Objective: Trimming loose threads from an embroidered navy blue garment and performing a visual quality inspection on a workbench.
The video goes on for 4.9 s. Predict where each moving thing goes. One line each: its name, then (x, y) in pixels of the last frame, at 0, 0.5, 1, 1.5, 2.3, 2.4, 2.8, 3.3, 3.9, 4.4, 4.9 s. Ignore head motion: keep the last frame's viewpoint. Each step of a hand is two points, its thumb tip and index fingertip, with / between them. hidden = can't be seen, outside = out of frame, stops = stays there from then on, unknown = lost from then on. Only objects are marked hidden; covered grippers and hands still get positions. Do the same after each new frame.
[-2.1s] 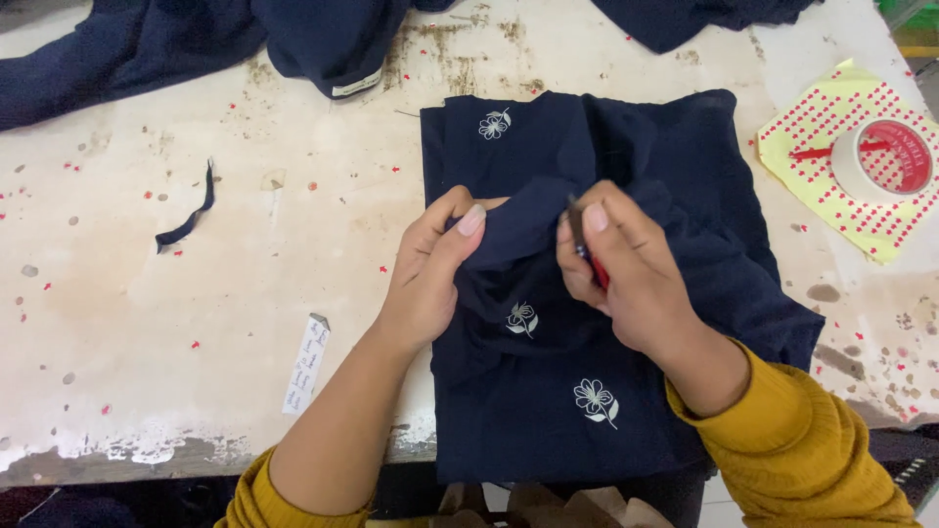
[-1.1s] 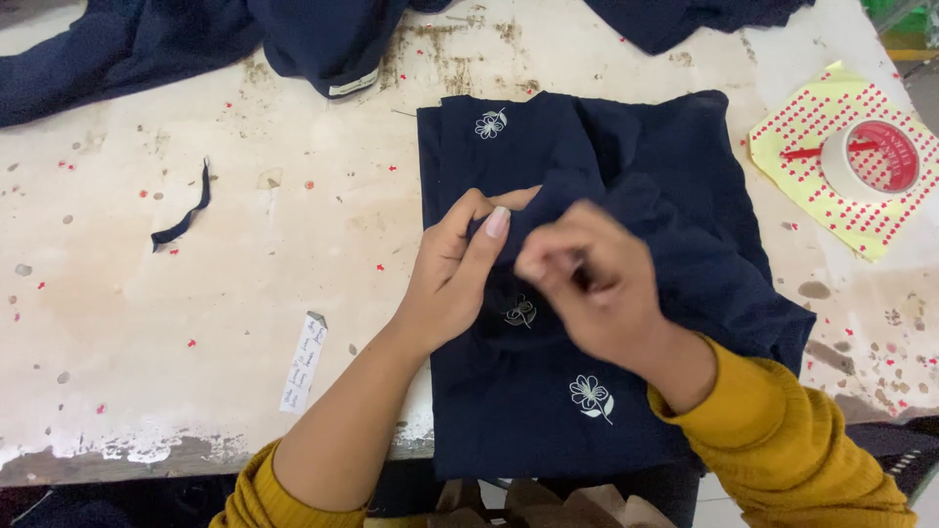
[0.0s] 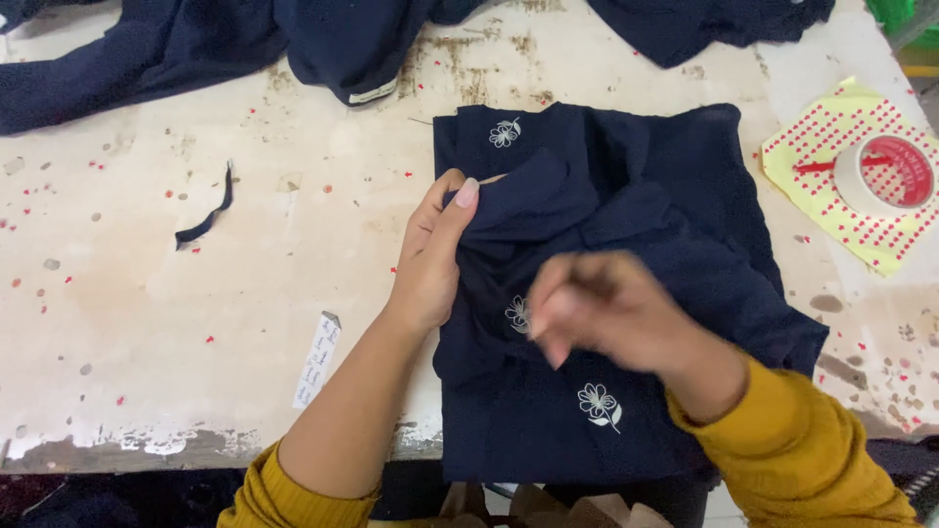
thread snips with red and blue handles: (596, 250) (618, 237) (555, 325) (574, 278) (658, 199) (653, 209) (639, 214) (580, 246) (566, 269) (547, 295) (543, 294)
left hand: (463, 188)/(469, 210) (481, 232)/(479, 204) (530, 227)/(541, 219) (505, 232)/(479, 239) (545, 249)/(526, 228) (556, 251)/(534, 216) (500, 217)/(514, 220) (500, 208)/(447, 254) (499, 215)/(444, 261) (504, 218)/(446, 261) (508, 221)/(446, 263)
right hand: (545, 299)/(533, 314) (602, 222)/(578, 207) (552, 273)/(542, 280) (527, 283)/(528, 262) (592, 183)/(607, 188) (590, 187)/(606, 189) (583, 196)/(596, 177) (573, 251)/(542, 248) (556, 274)/(533, 271) (539, 301)/(524, 294) (536, 303)/(523, 301)

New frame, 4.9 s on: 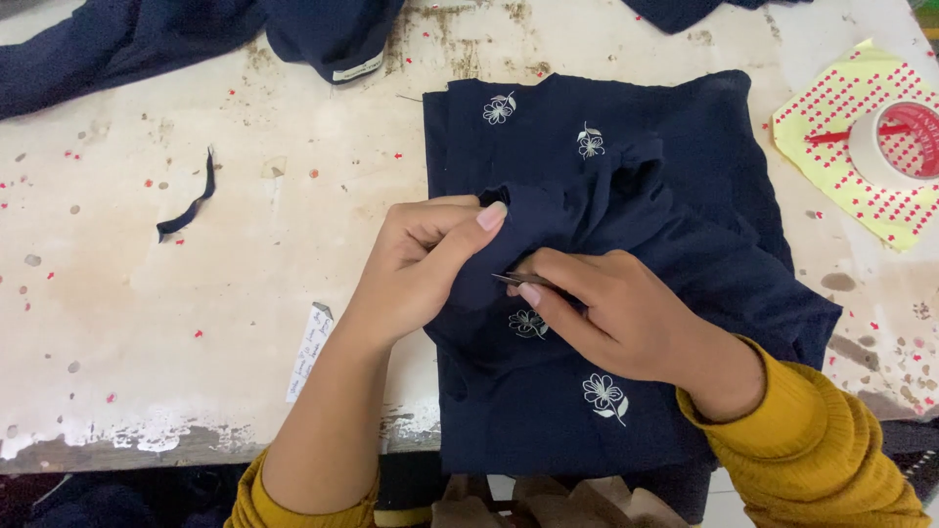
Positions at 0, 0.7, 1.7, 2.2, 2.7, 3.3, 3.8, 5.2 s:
thread snips with red and blue handles: (538, 285) (539, 282) (557, 266) (558, 262) (624, 259) (553, 264) (551, 266) (599, 241)
left hand: (498, 209)/(433, 255) (503, 214)/(442, 259) (498, 208)/(431, 249) (505, 212)/(452, 267) (498, 206)/(437, 259) (500, 206)/(437, 253) (503, 208)/(440, 254) (505, 205)/(446, 252)
right hand: (531, 295)/(517, 292) (529, 292)/(508, 284) (550, 272)/(522, 272) (558, 268)/(528, 281) (569, 251)/(618, 267) (545, 270)/(526, 272) (543, 273)/(522, 271) (573, 218)/(574, 214)

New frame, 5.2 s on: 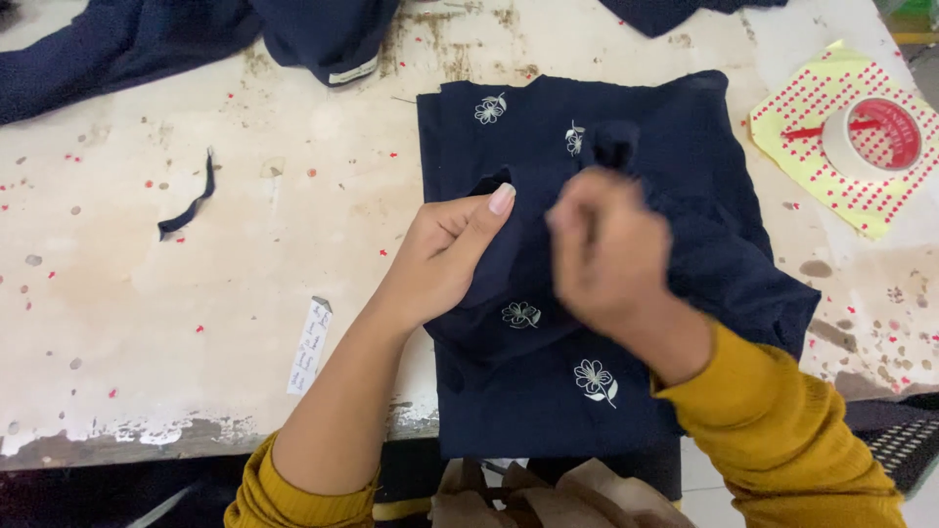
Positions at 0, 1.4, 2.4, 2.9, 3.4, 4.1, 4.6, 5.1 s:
thread snips with red and blue handles: (590, 229) (558, 244) (673, 191) (566, 253) (703, 172) (609, 207) (578, 258) (575, 258)
left hand: (501, 192)/(446, 238) (504, 203)/(467, 256) (509, 209)/(451, 248) (526, 217)/(489, 284) (522, 223)/(494, 262) (519, 257)/(492, 284) (508, 257)/(491, 283) (512, 262)/(473, 275)
right hand: (566, 207)/(566, 204) (552, 251)/(525, 248) (626, 186)/(647, 192) (547, 240)/(539, 233) (686, 158)/(652, 174) (558, 220)/(568, 199) (563, 266)/(548, 267) (554, 269)/(541, 266)

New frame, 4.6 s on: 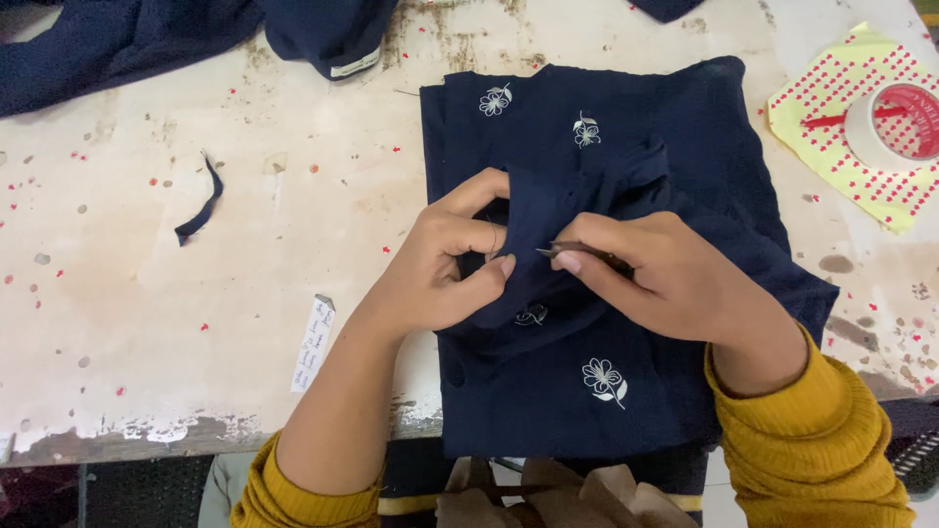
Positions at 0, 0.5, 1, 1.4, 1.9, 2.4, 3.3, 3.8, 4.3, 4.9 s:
navy garment with white embroidered flowers: (588, 260) (590, 259) (584, 262) (589, 260) (589, 259) (587, 264) (587, 263) (587, 264) (588, 259) (566, 170)
thread snips with red and blue handles: (582, 255) (579, 255) (676, 218) (601, 237) (601, 236) (695, 177) (813, 140) (590, 242) (617, 271) (616, 134)
left hand: (509, 255)/(492, 282) (513, 259)/(473, 273) (505, 263)/(472, 282) (512, 270)/(477, 293) (510, 267)/(470, 283) (511, 268)/(468, 283) (511, 274)/(475, 288) (491, 183)/(526, 239) (492, 185)/(519, 156) (468, 208)/(511, 169)
right hand: (567, 263)/(551, 264) (558, 266)/(545, 263) (682, 162)/(657, 187) (589, 243)/(581, 246) (589, 242)/(580, 252) (647, 182)/(694, 202) (787, 127)/(761, 135) (541, 230)/(555, 220) (560, 284)/(525, 265) (563, 137)/(534, 78)

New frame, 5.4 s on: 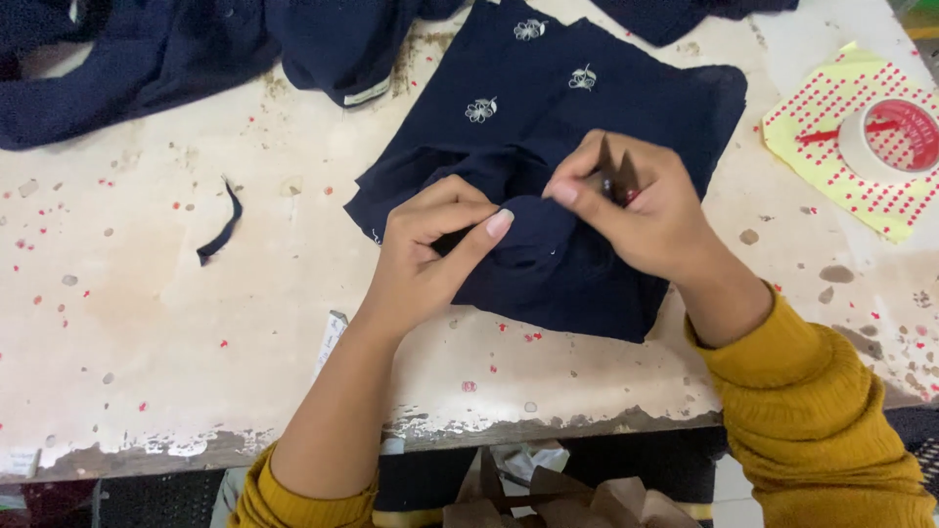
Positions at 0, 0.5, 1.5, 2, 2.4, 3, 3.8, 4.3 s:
navy garment with white embroidered flowers: (558, 183) (547, 181) (546, 183) (547, 183) (538, 187) stops
thread snips with red and blue handles: (616, 176) (570, 229) (566, 224) (568, 218) (619, 236) (549, 247) stops
left hand: (508, 217)/(518, 226) (496, 225)/(514, 203) (501, 229)/(517, 210) (500, 226)/(511, 216) (490, 221)/(496, 234) (494, 226)/(503, 231) (497, 230)/(505, 234) (497, 226)/(504, 241)
right hand: (552, 185)/(548, 188) (559, 230)/(546, 237) (552, 230)/(537, 234) (550, 221)/(539, 237) (604, 188)/(589, 203) (539, 253)/(523, 254) (541, 253)/(529, 261) (537, 255)/(521, 255)

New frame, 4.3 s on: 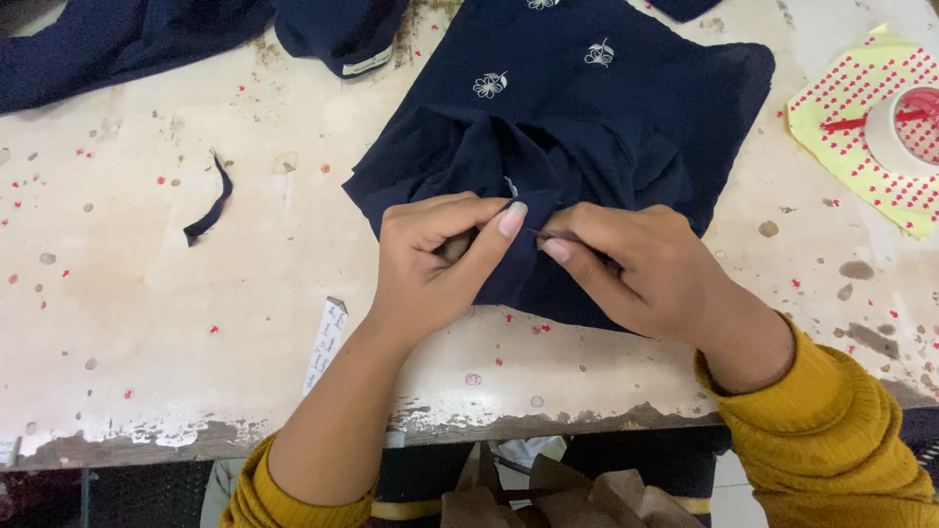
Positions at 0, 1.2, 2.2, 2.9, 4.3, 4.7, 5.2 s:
thread snips with red and blue handles: (575, 242) (615, 241) (588, 243) (614, 249) (637, 224) (624, 254) (563, 276)
left hand: (517, 213)/(523, 229) (518, 210)/(534, 225) (517, 203)/(539, 214) (516, 209)/(523, 240) (531, 222)/(538, 241) (518, 212)/(539, 215) (513, 208)/(518, 230)
right hand: (557, 246)/(539, 245) (543, 236)/(561, 210) (545, 234)/(536, 230) (558, 237)/(558, 244) (593, 205)/(592, 203) (612, 234)/(604, 233) (555, 290)/(554, 286)

